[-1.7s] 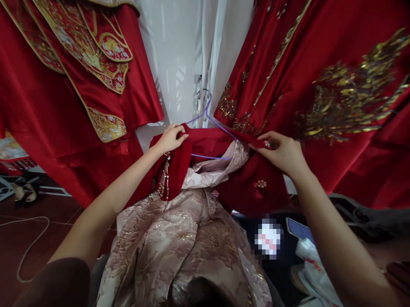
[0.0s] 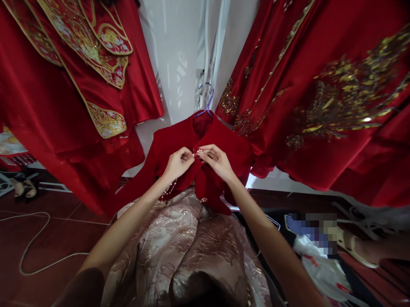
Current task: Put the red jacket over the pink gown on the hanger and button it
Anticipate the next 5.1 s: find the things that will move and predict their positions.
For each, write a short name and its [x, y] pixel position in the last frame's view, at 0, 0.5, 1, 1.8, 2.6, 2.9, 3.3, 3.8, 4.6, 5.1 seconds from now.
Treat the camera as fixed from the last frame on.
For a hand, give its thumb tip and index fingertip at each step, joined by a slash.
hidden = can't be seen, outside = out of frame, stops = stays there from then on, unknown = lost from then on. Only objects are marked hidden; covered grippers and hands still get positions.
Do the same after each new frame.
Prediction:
left hand: [193, 158]/[192, 157] [198, 160]/[196, 161] [200, 158]/[198, 161] [192, 171]/[197, 171] [188, 173]/[188, 176] [182, 174]/[182, 173] [181, 172]/[180, 166] [182, 170]/[182, 165] [177, 181]/[178, 176] [174, 189]/[163, 172]
right hand: [201, 156]/[201, 151] [203, 156]/[201, 150] [203, 157]/[201, 147] [219, 173]/[217, 175] [194, 180]/[198, 173] [186, 179]/[190, 174] [185, 170]/[187, 170] [186, 166]/[187, 166] [194, 176]/[190, 175] [200, 184]/[196, 184]

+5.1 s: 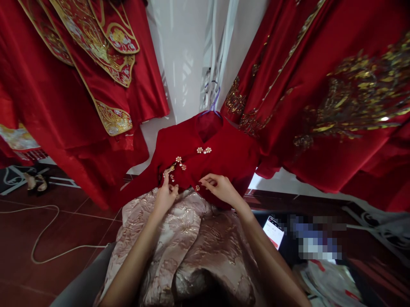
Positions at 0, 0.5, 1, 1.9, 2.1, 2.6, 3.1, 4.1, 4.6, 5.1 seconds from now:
right hand: [204, 183]/[200, 183] [195, 189]/[194, 181] [197, 193]/[199, 190] [195, 190]/[195, 186] [196, 189]/[196, 186] [192, 189]/[190, 186] [193, 191]/[191, 185] [192, 191]/[193, 188] [198, 198]/[197, 193] [201, 198]/[199, 193]

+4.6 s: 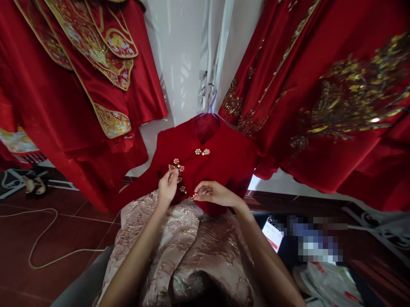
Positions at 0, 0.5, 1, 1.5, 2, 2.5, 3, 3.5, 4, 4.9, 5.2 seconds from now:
red jacket with flower clasps: [201, 163] [202, 163] [203, 163] [206, 163] [206, 164] [200, 164] [201, 142] [202, 145] [152, 181] stops
pink brocade gown: [190, 240] [190, 240] [190, 240] [190, 240] [190, 240] [190, 240] [190, 240] [190, 224] stops
purple wire hanger: [210, 112] [210, 112] [210, 112] [210, 112] [210, 112] [210, 112] [210, 112] [208, 124] [207, 127] stops
left hand: [180, 172]/[180, 172] [182, 166]/[182, 165] [190, 162]/[191, 166] [204, 154]/[204, 151] [208, 155]/[207, 153] [197, 147]/[200, 145] [167, 140]/[166, 125] [155, 143]/[150, 141] [170, 136]/[164, 133] [161, 138]/[156, 146] [166, 148]/[165, 153]
right hand: [196, 200]/[195, 194] [198, 199]/[197, 194] [200, 202]/[199, 197] [203, 203]/[202, 198] [202, 203]/[202, 198] [201, 139]/[203, 136] [219, 140]/[235, 141] [234, 134]/[247, 147] [241, 137]/[241, 143] [252, 139]/[254, 142] [253, 155]/[254, 159]

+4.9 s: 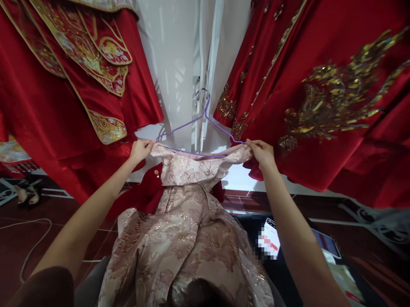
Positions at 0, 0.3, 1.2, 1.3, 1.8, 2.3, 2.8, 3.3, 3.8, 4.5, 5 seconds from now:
red jacket with flower clasps: [149, 189] [149, 189] [149, 189] [149, 189] [149, 189] [149, 189] [149, 189] [149, 196] [149, 192] [161, 158] [169, 165]
left hand: [156, 143]/[152, 151] [162, 152]/[161, 157] [192, 164]/[189, 168] [196, 166]/[193, 168] [207, 167]/[205, 170] [150, 151]/[152, 155] [171, 133]/[173, 138] [162, 170]/[163, 161] [154, 178]/[157, 176] [176, 122]/[173, 124] [188, 128]/[186, 130]
right hand: [247, 141]/[248, 144] [248, 157]/[249, 160] [253, 157]/[251, 158] [248, 149]/[246, 151] [232, 137]/[234, 139] [237, 132]/[240, 134] [236, 135]/[239, 137] [234, 137]/[237, 139] [235, 137]/[237, 139] [235, 136]/[237, 139] [226, 134]/[233, 143]

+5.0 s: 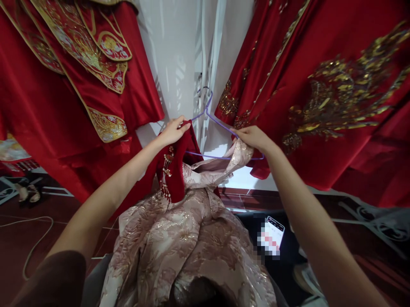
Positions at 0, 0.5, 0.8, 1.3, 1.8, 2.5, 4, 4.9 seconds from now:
red jacket with flower clasps: [172, 164] [172, 158] [173, 158] [197, 146] [201, 145] [201, 149] [199, 168] [200, 168]
pink brocade gown: [188, 229] [189, 244] stops
purple wire hanger: [207, 130] [205, 113] stops
left hand: [189, 126]/[187, 128] [183, 126]/[181, 130] [183, 127]/[180, 131] [181, 129]/[178, 132] [182, 130]/[179, 133] [184, 134]/[181, 137] [199, 154]/[194, 151] [200, 157]/[199, 161]

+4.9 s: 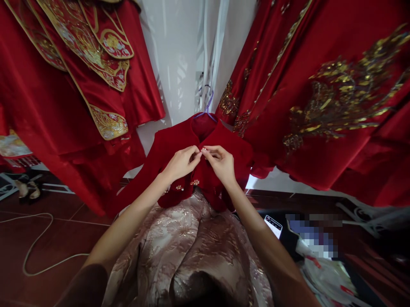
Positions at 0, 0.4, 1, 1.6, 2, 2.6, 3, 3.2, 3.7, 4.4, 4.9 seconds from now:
left hand: [201, 155]/[200, 159] [200, 159]/[201, 160] [197, 160]/[202, 159] [182, 169]/[177, 165] stops
right hand: [204, 152]/[204, 148] [204, 156]/[204, 147] [201, 178]/[211, 149] [230, 168]/[226, 157] [202, 175]/[202, 161] [189, 171]/[189, 168] [189, 169]/[191, 166] [188, 169]/[190, 166] stops

